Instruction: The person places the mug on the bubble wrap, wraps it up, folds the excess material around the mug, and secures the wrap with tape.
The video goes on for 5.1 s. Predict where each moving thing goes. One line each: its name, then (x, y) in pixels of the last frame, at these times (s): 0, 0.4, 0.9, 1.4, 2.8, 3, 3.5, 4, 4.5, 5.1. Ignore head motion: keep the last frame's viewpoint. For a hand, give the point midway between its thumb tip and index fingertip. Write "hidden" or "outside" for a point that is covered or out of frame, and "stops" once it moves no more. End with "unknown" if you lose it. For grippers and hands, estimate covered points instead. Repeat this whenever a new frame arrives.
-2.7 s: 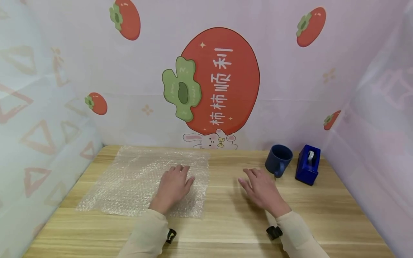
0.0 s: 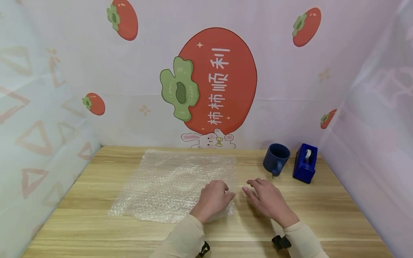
clear bubble wrap sheet: (181, 184) (182, 184) (182, 184) (182, 184) (204, 184) (210, 184) (219, 182) stops
left hand: (228, 194) (227, 193) (212, 189) (202, 186) (189, 188) (188, 188) (186, 190) (187, 195) (187, 200) (188, 200)
right hand: (242, 186) (241, 187) (238, 189) (231, 190) (249, 183) (254, 182) (264, 181) (265, 178) (272, 174) (278, 167)

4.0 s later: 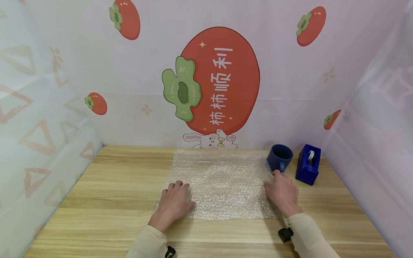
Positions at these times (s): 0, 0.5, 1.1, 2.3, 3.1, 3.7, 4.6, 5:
right hand: (268, 179) (274, 175) (281, 168) (275, 168) (274, 168) (276, 168) (279, 168) (281, 167)

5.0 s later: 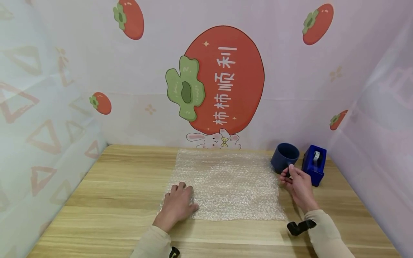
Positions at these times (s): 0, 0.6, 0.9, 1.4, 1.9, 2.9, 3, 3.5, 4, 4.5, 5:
dark blue mug: (285, 158) (283, 151) (273, 150) (255, 154) (238, 160) (226, 169) stops
right hand: (285, 168) (284, 163) (276, 164) (257, 168) (241, 175) (229, 183) (228, 183) (227, 184) (225, 183) stops

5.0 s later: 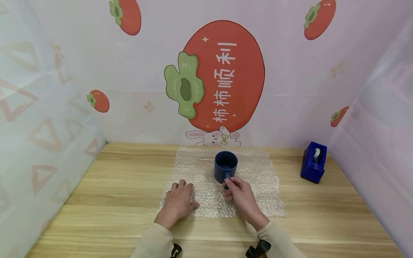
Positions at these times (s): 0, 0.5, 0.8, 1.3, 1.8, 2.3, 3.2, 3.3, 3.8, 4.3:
right hand: (223, 182) (238, 192) (253, 201) (263, 206) (274, 200) (276, 201) (279, 206) (277, 206) (277, 198) (271, 198)

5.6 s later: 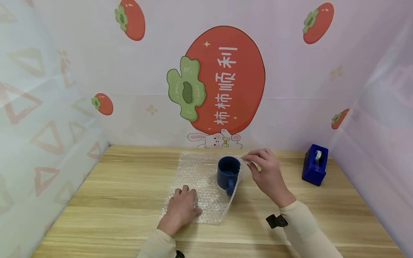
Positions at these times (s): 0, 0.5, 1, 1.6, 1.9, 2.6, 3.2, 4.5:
right hand: (243, 161) (228, 157) (220, 156) (217, 159) (216, 159) (216, 159) (214, 164) (213, 171)

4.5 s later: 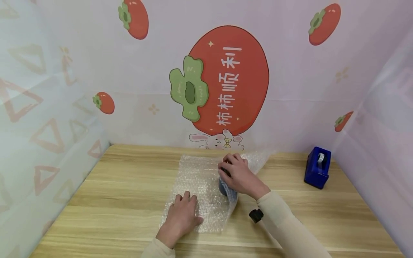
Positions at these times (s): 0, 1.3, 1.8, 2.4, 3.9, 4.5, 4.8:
left hand: (196, 213) (183, 175) (183, 174) (190, 164) (211, 157) (215, 161) (213, 164)

